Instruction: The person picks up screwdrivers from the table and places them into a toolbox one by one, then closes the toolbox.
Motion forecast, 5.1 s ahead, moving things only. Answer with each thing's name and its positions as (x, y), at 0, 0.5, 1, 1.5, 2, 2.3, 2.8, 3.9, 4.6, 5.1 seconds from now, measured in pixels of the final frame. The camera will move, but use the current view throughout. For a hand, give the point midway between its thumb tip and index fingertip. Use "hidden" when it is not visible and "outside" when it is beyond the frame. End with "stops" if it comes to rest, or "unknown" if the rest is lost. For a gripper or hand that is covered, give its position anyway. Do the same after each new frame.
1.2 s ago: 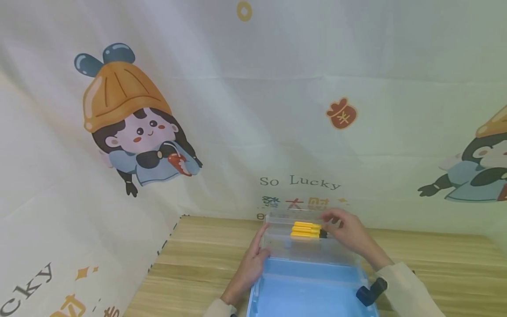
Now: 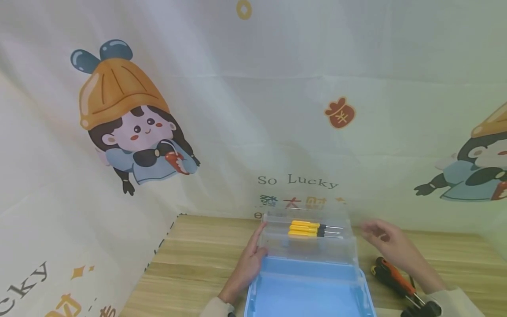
right hand: (347, 225) (359, 234) (367, 242) (371, 250) (369, 254) (368, 254) (365, 253) (368, 249) (372, 244) (368, 250)

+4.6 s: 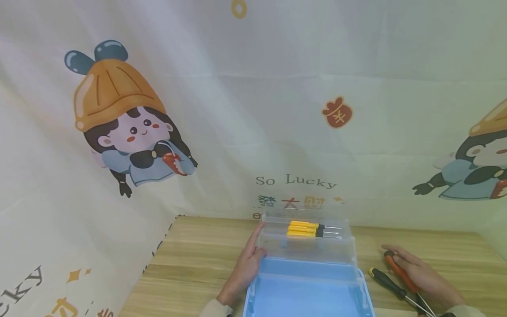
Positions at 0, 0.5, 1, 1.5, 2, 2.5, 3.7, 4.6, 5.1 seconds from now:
orange and black screwdriver: (404, 277) (405, 278) (404, 276) (402, 273) (403, 264) (401, 260) (393, 245) (381, 233) (377, 231)
right hand: (371, 244) (367, 250) (366, 247) (365, 241) (367, 236) (368, 230) (362, 222) (349, 219) (344, 218)

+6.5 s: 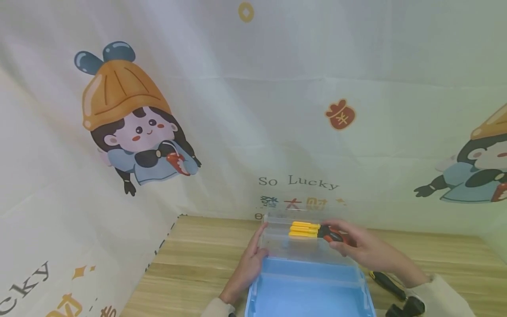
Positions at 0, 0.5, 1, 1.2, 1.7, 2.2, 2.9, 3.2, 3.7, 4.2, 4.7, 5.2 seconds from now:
orange and black screwdriver: (343, 240) (333, 248) (322, 256) (318, 260) (307, 270) (301, 282) (295, 300) (294, 306) (296, 309) (297, 310) stops
right hand: (313, 228) (303, 237) (292, 246) (288, 250) (278, 261) (272, 273) (267, 288) (266, 294) (268, 297) (269, 298) (272, 299) (273, 297)

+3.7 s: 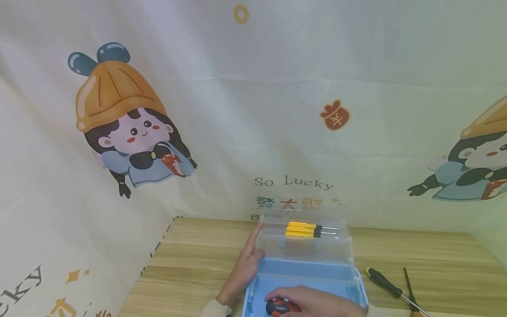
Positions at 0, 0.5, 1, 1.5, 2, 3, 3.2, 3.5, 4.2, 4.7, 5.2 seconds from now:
right hand: (264, 298) (266, 298) (269, 299) (270, 298) (271, 297) (272, 297) (272, 297) (274, 297) (289, 286) (309, 270) (333, 252)

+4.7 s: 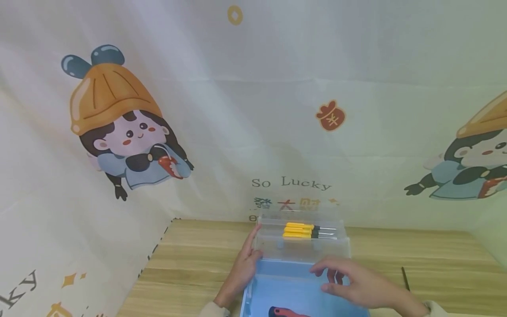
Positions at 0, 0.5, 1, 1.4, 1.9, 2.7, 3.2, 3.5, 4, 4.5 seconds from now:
right hand: (306, 271) (331, 253) (350, 245) (353, 248) (354, 254) (355, 259) stops

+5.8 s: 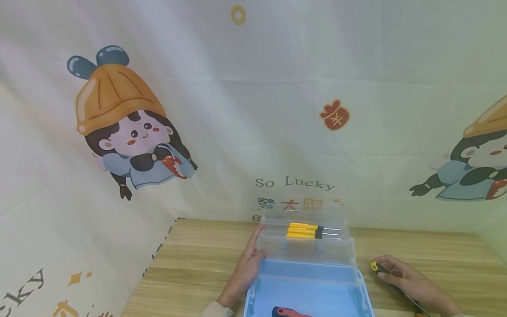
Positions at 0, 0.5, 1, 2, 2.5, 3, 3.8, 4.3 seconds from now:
black screwdriver with yellow cap: (398, 284) (398, 282) (396, 279) (399, 263) (397, 259) (389, 252) (374, 249) (366, 247)
right hand: (360, 260) (361, 257) (361, 255) (364, 243) (360, 238) (353, 233) (339, 231) (332, 232)

